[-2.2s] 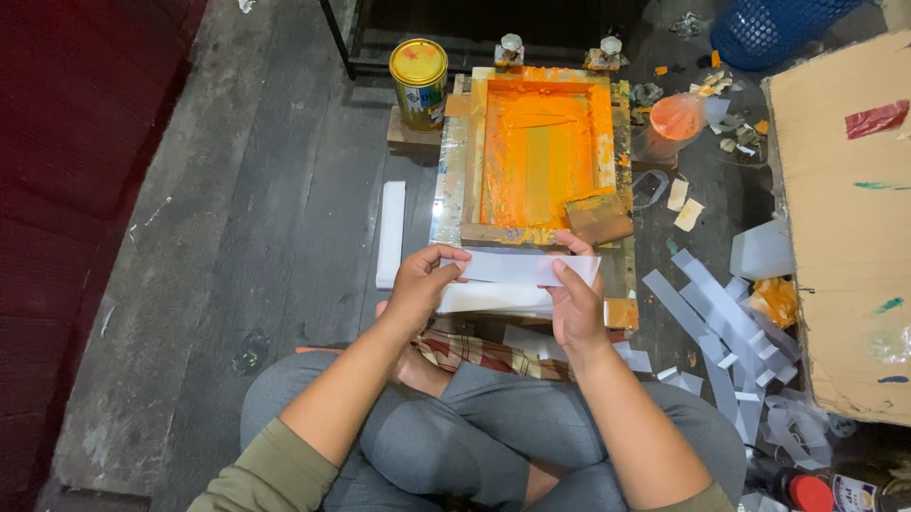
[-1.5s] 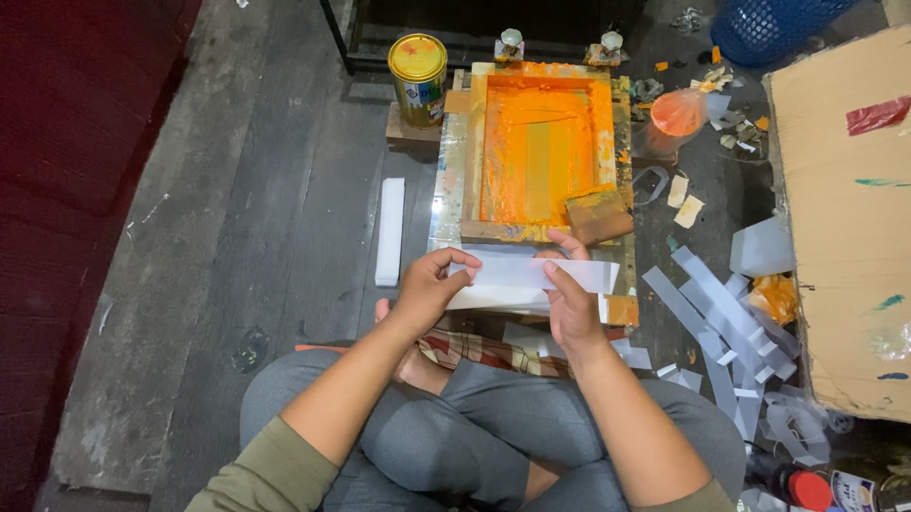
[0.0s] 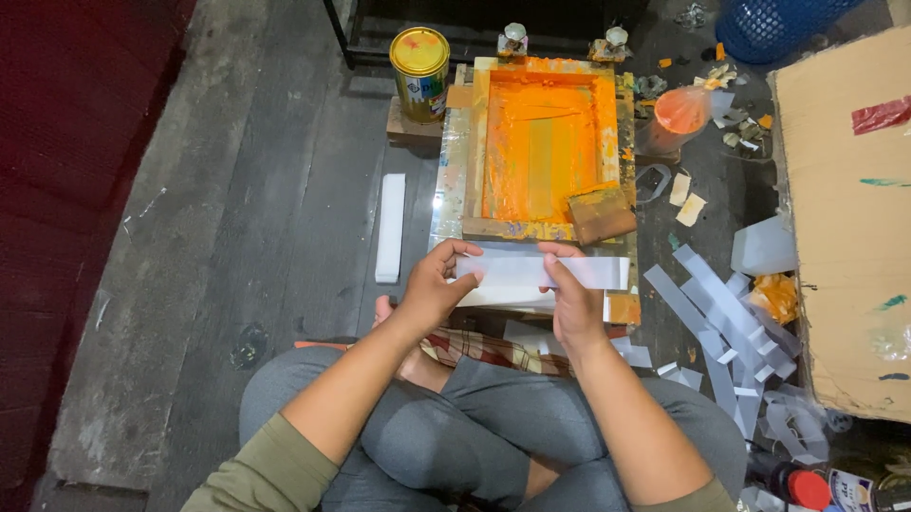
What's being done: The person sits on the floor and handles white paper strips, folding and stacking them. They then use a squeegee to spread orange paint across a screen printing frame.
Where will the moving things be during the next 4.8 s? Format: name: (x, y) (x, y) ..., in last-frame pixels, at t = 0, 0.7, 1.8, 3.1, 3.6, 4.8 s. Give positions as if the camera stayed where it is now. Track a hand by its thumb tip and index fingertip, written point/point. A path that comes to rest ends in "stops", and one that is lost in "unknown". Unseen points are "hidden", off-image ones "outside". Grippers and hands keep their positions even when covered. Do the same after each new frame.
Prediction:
translucent white paper strip: (538, 272) (520, 267) (501, 249) (471, 266) (484, 260) (506, 252)
left hand: (475, 277)/(477, 253) (452, 272)/(462, 254) (452, 245)/(458, 244) (491, 260)/(480, 248) (472, 245)/(458, 238) (439, 234)/(449, 228)
right hand: (550, 255)/(544, 245) (557, 252)/(548, 242) (558, 251)/(552, 236) (512, 282)/(511, 255) (527, 273)/(528, 248) (562, 256)/(565, 236)

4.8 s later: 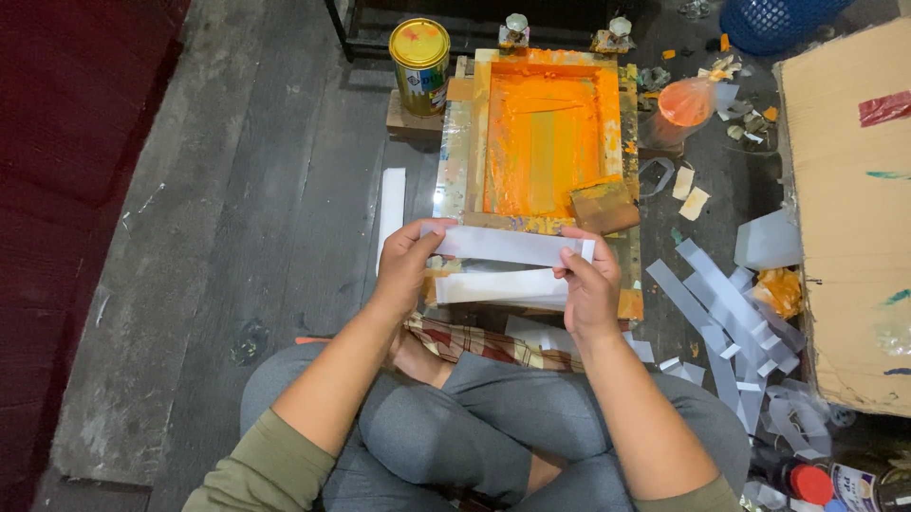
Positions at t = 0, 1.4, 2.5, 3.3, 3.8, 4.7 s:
translucent white paper strip: (507, 246) (480, 243) (483, 265) (442, 305) (452, 299) (402, 205)
left hand: (439, 228)/(449, 222) (417, 216)/(423, 218) (417, 249)/(420, 249) (391, 265)/(398, 260) (444, 325)/(450, 303) (390, 238)/(399, 232)
right hand: (564, 250)/(566, 230) (532, 269)/(540, 244) (550, 278)/(569, 246) (483, 357)/(475, 339) (454, 352)/(455, 345) (406, 170)/(412, 162)

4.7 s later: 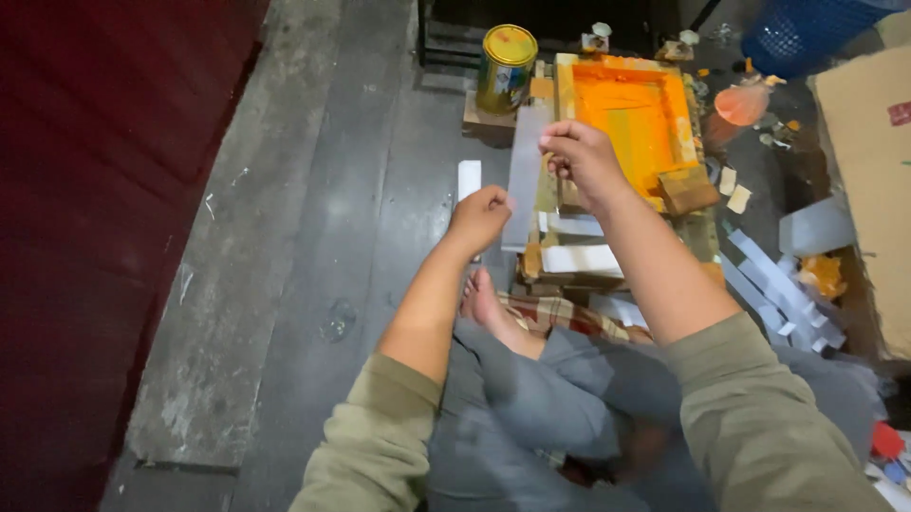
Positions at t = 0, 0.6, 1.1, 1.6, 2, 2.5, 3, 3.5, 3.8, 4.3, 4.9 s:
translucent white paper strip: (524, 178) (489, 188) (480, 193) (474, 197) (467, 197) (473, 207) (472, 207) (470, 208) (470, 202) (471, 179) (472, 210)
left hand: (505, 211)/(510, 207) (475, 207)/(477, 203) (471, 202)/(470, 196) (469, 207)/(471, 201) (481, 218)/(476, 205) (488, 235)/(487, 214) (479, 238)/(480, 215) (478, 236)/(477, 216) (483, 227)/(480, 210) (489, 208)/(476, 176) (630, 234)/(609, 175)
right hand: (542, 141)/(543, 136) (495, 137)/(490, 128) (483, 150)/(483, 149) (482, 163)/(478, 156) (467, 169)/(463, 150) (462, 185)/(459, 170) (461, 186)/(457, 169) (463, 188)/(460, 171) (463, 183)/(457, 159) (505, 150)/(497, 103) (655, 259)/(654, 212)

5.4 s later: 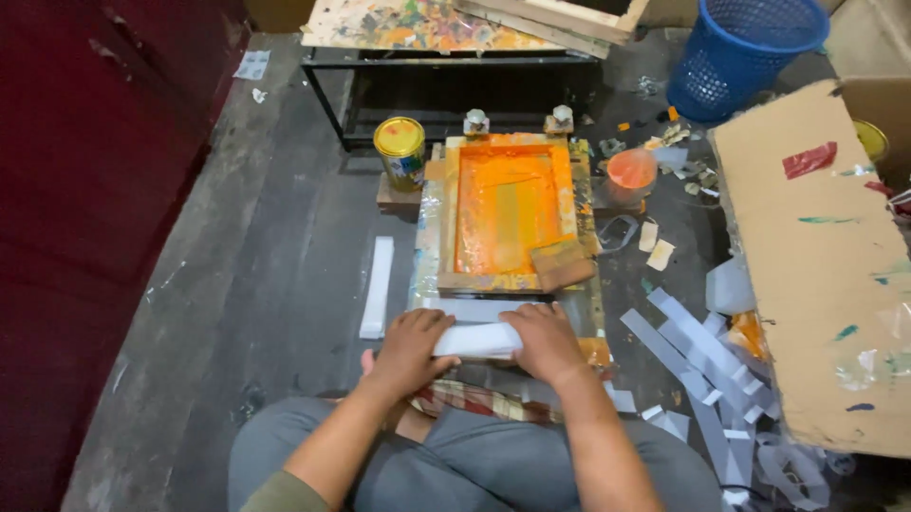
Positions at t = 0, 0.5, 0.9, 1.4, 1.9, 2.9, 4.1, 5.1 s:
stack of white paper strips: (477, 340) (480, 340) (478, 341) (479, 340) (479, 341) (477, 339) (540, 347) (540, 347)
left hand: (457, 362)/(454, 318) (455, 356)/(453, 326) (455, 356)/(453, 327) (454, 357)/(453, 329) (463, 362)/(451, 311) (461, 346)/(450, 319) (431, 318)/(430, 308) (430, 304)/(425, 291)
right hand: (517, 355)/(501, 321) (523, 355)/(510, 327) (525, 357)/(510, 329) (522, 356)/(510, 330) (513, 355)/(505, 312) (512, 355)/(508, 315) (505, 315)/(503, 314) (511, 312)/(514, 302)

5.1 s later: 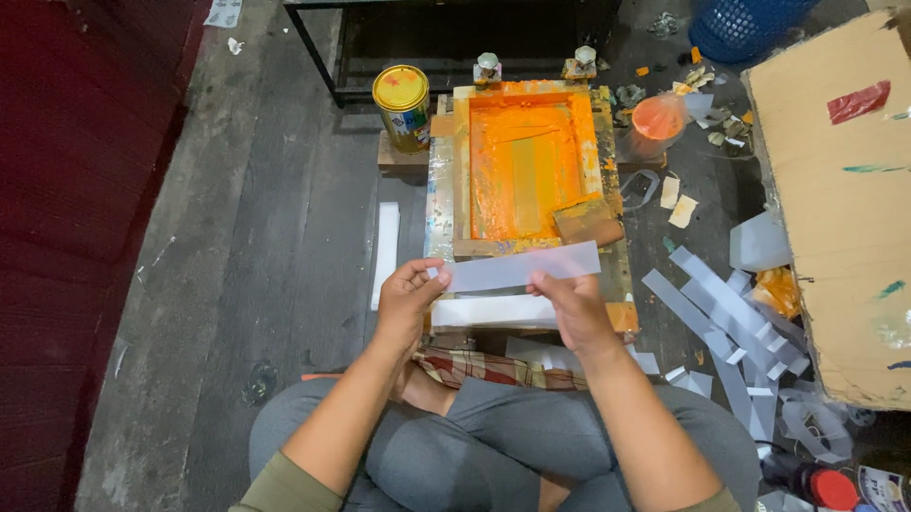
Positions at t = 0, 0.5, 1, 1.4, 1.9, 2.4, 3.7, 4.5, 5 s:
translucent white paper strip: (514, 267) (551, 296) (544, 299) (544, 300) (540, 287) (490, 274) (463, 284) (491, 257) (493, 258)
left hand: (448, 276)/(441, 262) (488, 312)/(486, 296) (490, 317)/(488, 282) (496, 325)/(498, 291) (472, 296)/(472, 280) (421, 268)/(419, 255) (484, 250)/(447, 276) (433, 263)/(431, 263) (432, 267)/(430, 257)
right hand: (535, 281)/(537, 271) (490, 308)/(475, 286) (493, 303)/(484, 265) (495, 309)/(486, 271) (526, 278)/(509, 253) (535, 267)/(525, 248) (524, 273)/(517, 253) (558, 259)/(555, 245) (565, 259)/(560, 249)

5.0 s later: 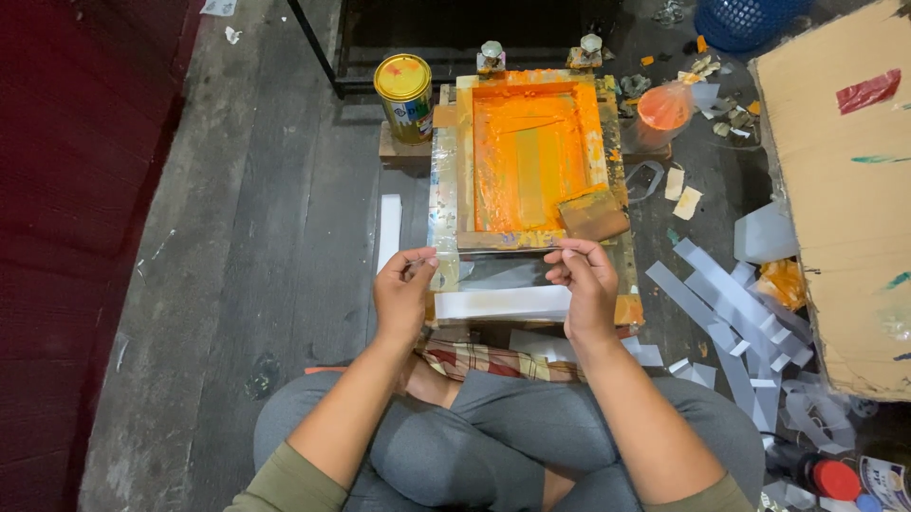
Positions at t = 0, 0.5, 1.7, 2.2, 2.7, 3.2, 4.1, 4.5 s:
translucent white paper strip: (495, 252) (495, 255) (475, 262) (450, 280) (442, 284) (446, 284) stops
left hand: (434, 261)/(431, 250) (424, 268)/(435, 251) (433, 262)/(442, 235) (482, 266)/(470, 261) (477, 274)/(466, 268) (473, 282)/(462, 277) (482, 270)/(453, 279) (487, 274)/(456, 283)
right hand: (568, 252)/(563, 242) (561, 255)/(566, 247) (542, 263)/(549, 242) (517, 279)/(520, 255) (507, 284)/(509, 260) (513, 276)/(516, 254) stops

